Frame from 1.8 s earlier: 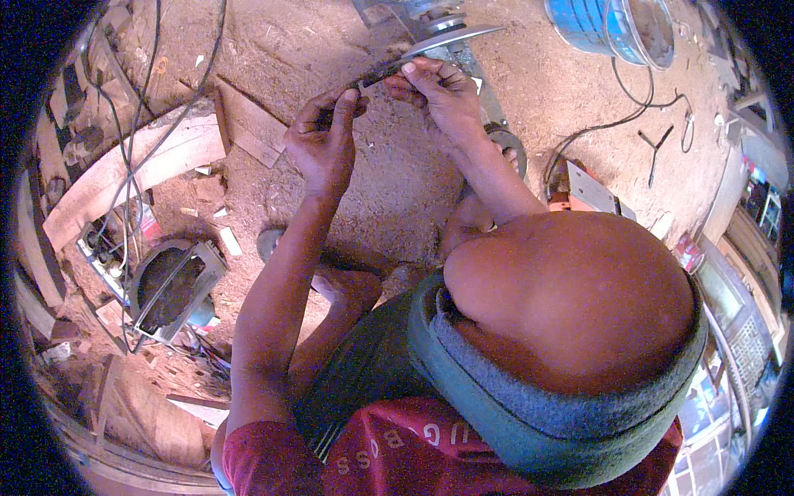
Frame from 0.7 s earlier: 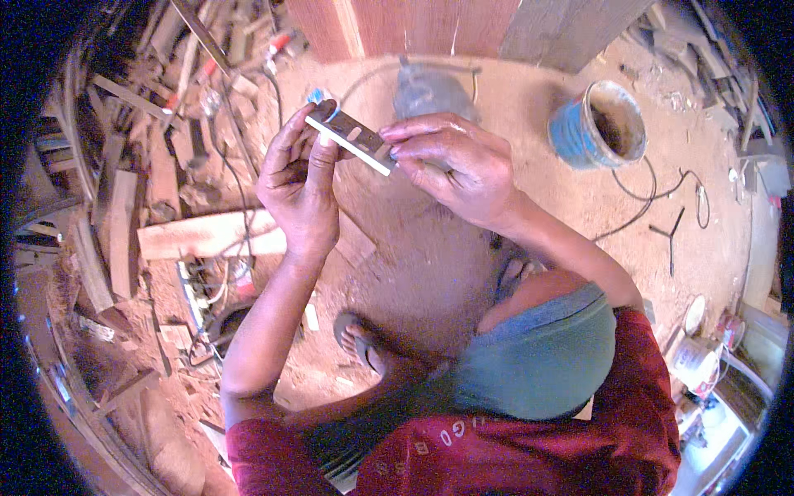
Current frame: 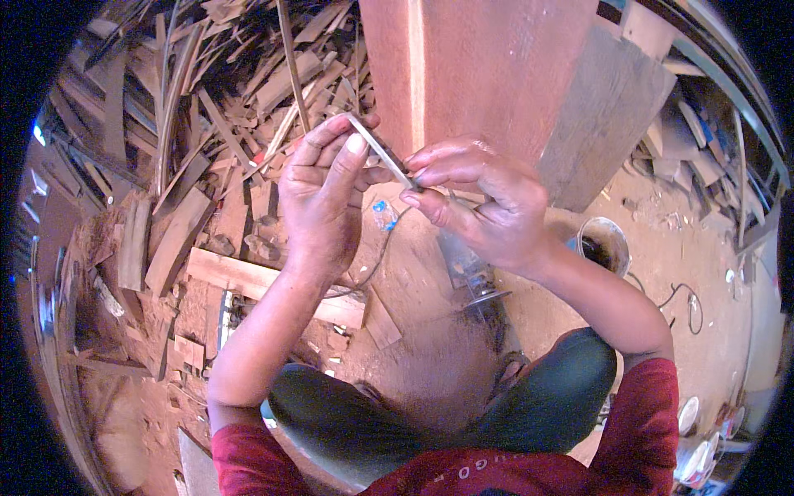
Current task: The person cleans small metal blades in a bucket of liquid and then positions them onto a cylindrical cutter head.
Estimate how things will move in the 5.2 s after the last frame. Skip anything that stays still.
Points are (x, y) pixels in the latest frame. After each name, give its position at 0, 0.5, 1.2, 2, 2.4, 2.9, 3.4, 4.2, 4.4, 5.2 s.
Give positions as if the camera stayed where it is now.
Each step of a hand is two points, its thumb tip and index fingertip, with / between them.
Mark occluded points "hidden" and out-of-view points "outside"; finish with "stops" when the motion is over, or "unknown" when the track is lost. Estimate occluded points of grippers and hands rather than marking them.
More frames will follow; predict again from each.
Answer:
slotted metal planer blade: (382, 153) (350, 139) (347, 129) (369, 104) (544, 118) hidden hidden hidden hidden (244, 182)
left hand: (356, 141)/(352, 117) (327, 138)/(332, 119) (319, 128)/(333, 108) (349, 122)/(360, 113) (359, 160)/(363, 156) (327, 287)/(327, 276) (338, 303)/(337, 291) (331, 216)/(323, 207) (354, 184)/(348, 163) (257, 222)/(263, 214)
right hand: (417, 199)/(427, 179) (358, 185)/(373, 157) (351, 176)/(367, 149) (385, 125)/(402, 102) (564, 113)/(566, 104) (588, 254)/(585, 248) (565, 259)/(562, 257) (609, 242)/(609, 238) (620, 242)/(623, 238) (242, 184)/(244, 173)

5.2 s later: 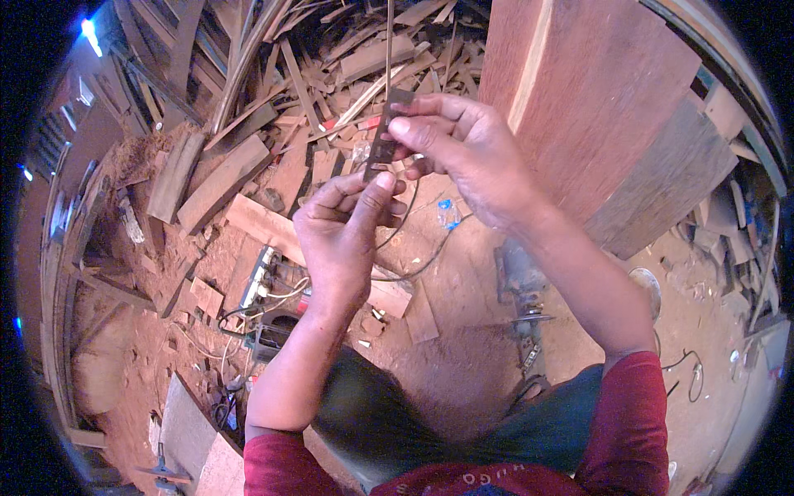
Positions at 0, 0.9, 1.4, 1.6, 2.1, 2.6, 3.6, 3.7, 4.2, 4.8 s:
slotted metal planer blade: (388, 134) (401, 138) (402, 134) (399, 135) (389, 135) (390, 135) (402, 135) (403, 134) (404, 131) (412, 135)
left hand: (388, 180)/(390, 174) (392, 188)/(384, 188) (392, 187)/(388, 185) (395, 188)/(391, 186) (379, 187)/(379, 183) (381, 184)/(381, 177) (395, 190)/(389, 190) (395, 188)/(391, 189) (399, 184)/(394, 190) (407, 189)/(400, 192)
right hand: (396, 134)/(390, 124) (388, 161)/(371, 152) (401, 138)/(375, 163) (395, 142)/(374, 164) (372, 176)/(364, 183) (374, 178)/(366, 182) (384, 158)/(382, 187) (388, 152)/(387, 188) (395, 141)/(387, 176) (405, 131)/(389, 165)

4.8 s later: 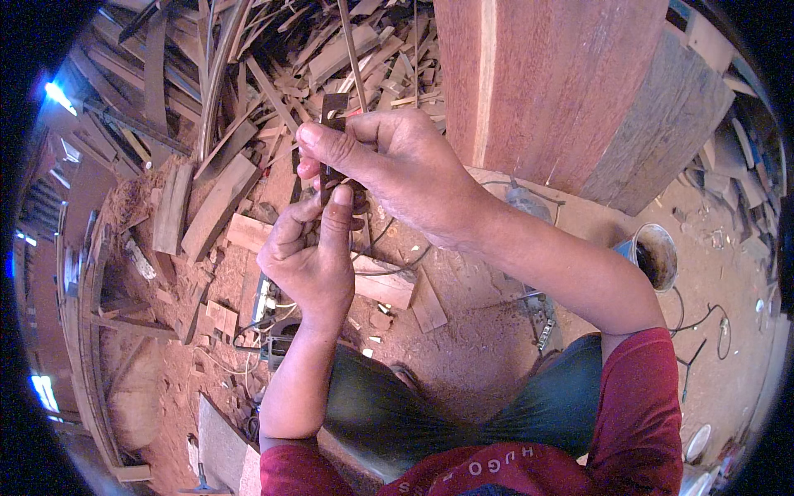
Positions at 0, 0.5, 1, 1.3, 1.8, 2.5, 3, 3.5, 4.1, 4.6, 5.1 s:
slotted metal planer blade: (333, 139) (334, 146) (333, 152) (342, 148) (341, 148) (314, 166) (307, 176) (305, 179) (469, 78) (642, 235) (639, 235)
left hand: (343, 194)/(338, 199) (341, 193)/(338, 193) (343, 193)/(339, 192) (344, 191)/(339, 195) (342, 187)/(338, 187) (320, 172)/(314, 150) (305, 169)/(318, 158) (279, 173)/(312, 158) (264, 169)/(292, 159) (374, 237)/(373, 234) (406, 288)/(401, 273)
right hand: (311, 141)/(316, 176) (320, 123)/(315, 171) (329, 107)/(328, 170) (319, 127)/(326, 170) (337, 103)/(328, 136) (344, 182)/(341, 165) (341, 193)/(340, 174) (338, 193)/(340, 175) (497, 80)/(487, 90) (650, 225)/(650, 224) (640, 227)/(639, 230)

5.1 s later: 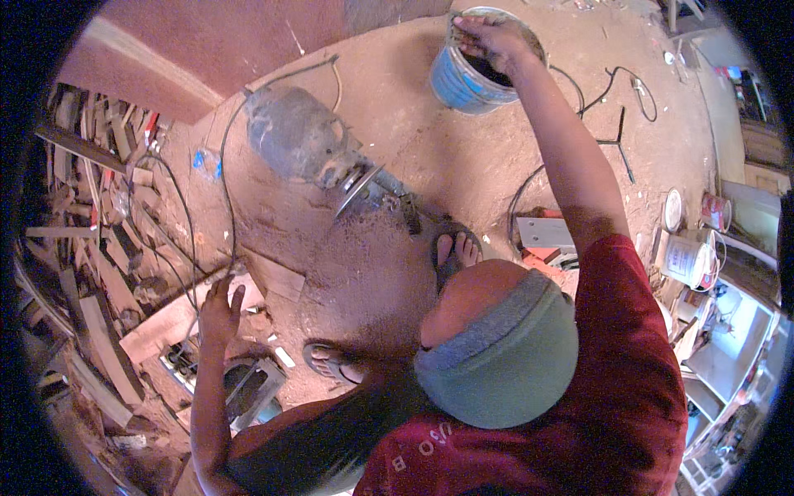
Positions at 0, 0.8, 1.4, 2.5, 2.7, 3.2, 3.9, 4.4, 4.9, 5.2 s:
slotted metal planer blade: (411, 216) (411, 216) (408, 212) (536, 22) (517, 31) (481, 72) (479, 47) (376, 174) (348, 196) (365, 138)
left hand: (239, 293)/(228, 280) (237, 295)/(227, 284) (241, 297)/(229, 283) (242, 301)/(230, 288) (244, 304)/(233, 291) (252, 322)/(239, 306) (252, 326)/(238, 308) (249, 307)/(242, 297) (241, 309)/(235, 302) (282, 272)/(282, 248)
right hand: (451, 22)/(453, 26) (414, 172)/(413, 150) (418, 217)/(415, 199) (551, 33)/(554, 25) (518, 37)/(517, 31) (479, 58)/(473, 55) (485, 48)/(480, 40) (393, 164)/(393, 156) (369, 192)/(360, 179) (376, 141)/(383, 97)

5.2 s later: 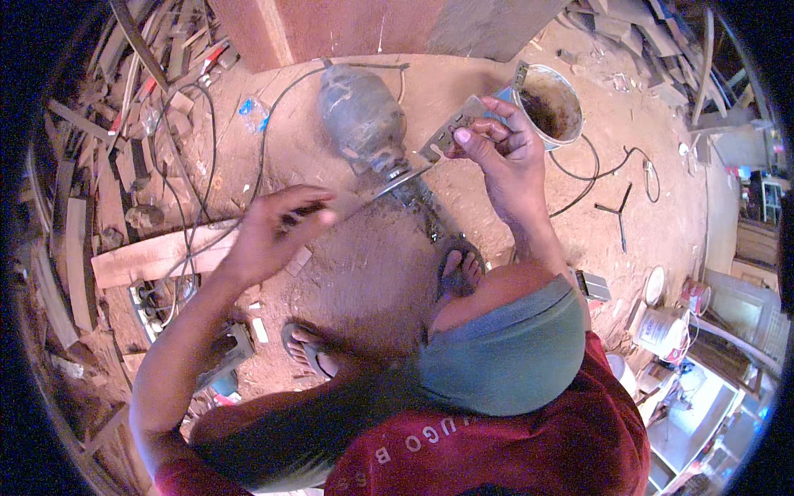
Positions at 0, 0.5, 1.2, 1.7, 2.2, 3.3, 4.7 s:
slotted metal planer blade: (453, 129) (488, 135) (498, 161) (486, 170) (423, 212) (426, 220) hidden
left hand: (327, 220)/(331, 200) (464, 160)/(469, 158) (474, 182)/(475, 183) (465, 186)/(468, 187) (405, 225)/(404, 222) (416, 226)/(413, 221) unknown
right hand: (462, 134)/(474, 105) (495, 141)/(518, 126) (493, 157)/(521, 151) (510, 163)/(513, 155) (440, 210)/(439, 204) (447, 198)/(445, 191) unknown

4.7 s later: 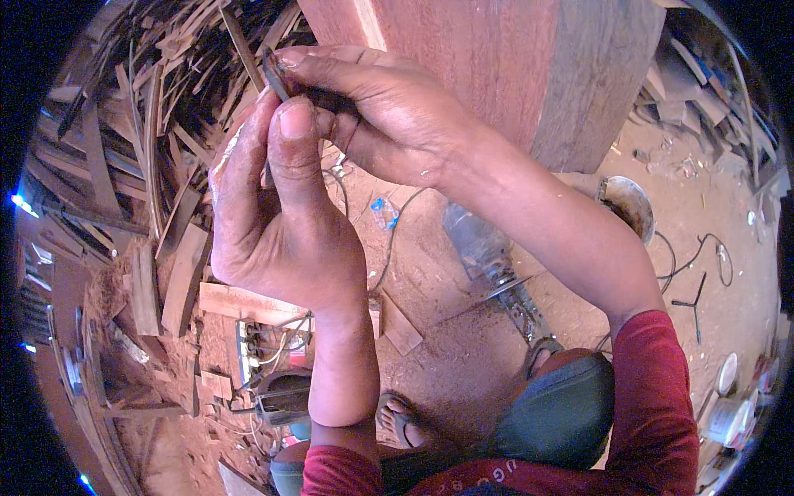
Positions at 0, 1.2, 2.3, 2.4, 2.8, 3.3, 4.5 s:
slotted metal planer blade: (277, 77) (298, 97) (499, 311) (497, 308) (498, 303) stops
left hand: (296, 108)/(270, 93) (278, 99)/(297, 85) (486, 319)/(483, 316) (486, 316)/(484, 312) (486, 311)/(484, 308) stops
right hand: (301, 54)/(269, 70) (330, 129)/(337, 114) (515, 307)/(516, 302) (514, 304)/(515, 299) (514, 296)/(514, 294) stops

